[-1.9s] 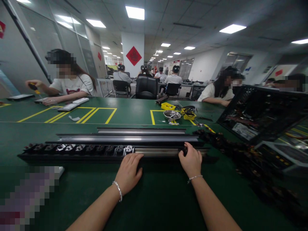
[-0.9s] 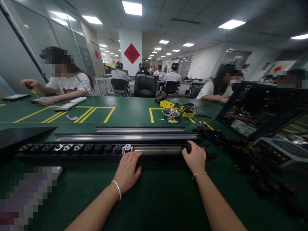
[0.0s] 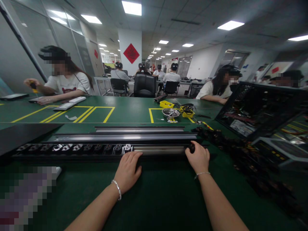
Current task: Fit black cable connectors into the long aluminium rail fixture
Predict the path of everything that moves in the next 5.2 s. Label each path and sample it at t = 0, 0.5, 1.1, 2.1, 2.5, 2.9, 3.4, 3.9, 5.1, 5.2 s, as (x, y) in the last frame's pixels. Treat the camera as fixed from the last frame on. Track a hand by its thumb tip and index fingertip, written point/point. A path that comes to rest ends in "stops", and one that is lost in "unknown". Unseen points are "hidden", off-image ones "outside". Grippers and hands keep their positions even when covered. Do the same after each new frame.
black socket connector module: (192, 148) (194, 148) (196, 148) (198, 148) (200, 149) (202, 148) (204, 148) (207, 148) (212, 149) (213, 149)
right hand: (189, 149)/(191, 142) (192, 148)/(193, 141) (193, 149)/(195, 142) (196, 149)/(197, 142) (197, 148)/(199, 143) (198, 148)/(200, 143) (199, 148)/(203, 143) (203, 149)/(206, 144) (208, 148)/(211, 143) (208, 148)/(212, 144)

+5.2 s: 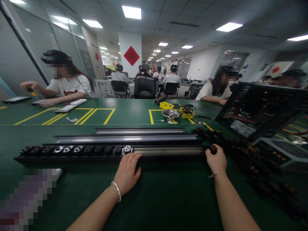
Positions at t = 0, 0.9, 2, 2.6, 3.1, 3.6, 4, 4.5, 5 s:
black socket connector module: (213, 150) (217, 151) (223, 152) (256, 151) hidden hidden hidden hidden hidden
left hand: (138, 167)/(143, 155) (138, 166)/(142, 155) (138, 166)/(142, 155) (138, 166)/(142, 155) (138, 167)/(142, 155) (130, 160)/(135, 154) (119, 152)/(123, 144) stops
right hand: (208, 149)/(212, 145) (210, 150)/(215, 146) (216, 151)/(220, 148) (246, 150)/(256, 148) unknown

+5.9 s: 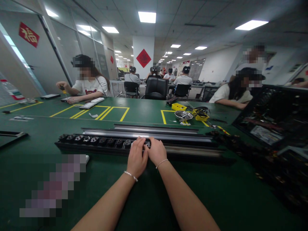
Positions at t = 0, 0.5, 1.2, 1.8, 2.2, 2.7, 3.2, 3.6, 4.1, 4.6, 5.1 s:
black socket connector module: (147, 144) (151, 145) (153, 146) (154, 145) (155, 147) (158, 147) (160, 147) (160, 147) (161, 147) stops
left hand: (144, 149)/(145, 139) (150, 152)/(151, 144) (150, 152)/(152, 145) (151, 152)/(152, 146) (149, 155)/(152, 147) (150, 157)/(154, 150) stops
right hand: (146, 145)/(148, 140) (151, 144)/(152, 140) (152, 145)/(155, 138) (153, 145)/(157, 139) (155, 148)/(156, 141) (159, 150)/(160, 143) (160, 150)/(162, 143) (159, 149)/(161, 142) (160, 149)/(162, 143) (161, 149)/(162, 143) (163, 149)/(164, 143)

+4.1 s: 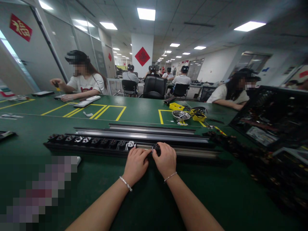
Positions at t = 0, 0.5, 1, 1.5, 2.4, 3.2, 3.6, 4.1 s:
black socket connector module: (157, 148) (158, 148) (159, 149) (162, 149) (166, 149) (169, 149) (171, 149) (172, 149)
right hand: (155, 150)/(157, 144) (156, 150)/(158, 144) (158, 150)/(159, 144) (160, 150)/(161, 145) (165, 151)/(166, 146) (167, 151)/(168, 146) (170, 151)/(170, 147) (171, 151)/(171, 146)

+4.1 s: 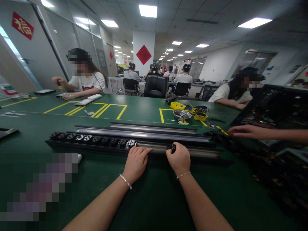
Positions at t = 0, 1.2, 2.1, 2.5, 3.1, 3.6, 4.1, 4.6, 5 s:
black socket connector module: (173, 148) (178, 148) (181, 148) (181, 149) (184, 148) (185, 148) (187, 149) (189, 149) (191, 149)
right hand: (172, 150)/(172, 145) (177, 150)/(178, 146) (180, 149)/(180, 145) (178, 147)/(181, 145) (181, 148)/(183, 143) (183, 148)/(185, 142) (184, 148)/(188, 143) (186, 149)/(189, 144) (189, 149)/(191, 143)

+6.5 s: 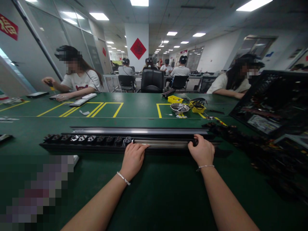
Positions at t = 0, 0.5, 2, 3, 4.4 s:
black socket connector module: (195, 142) (196, 142) (201, 143) (203, 142) (209, 143)
right hand: (192, 143)/(194, 136) (193, 142)/(195, 135) (198, 142)/(200, 136) (201, 143)/(202, 135) (205, 143)/(207, 136)

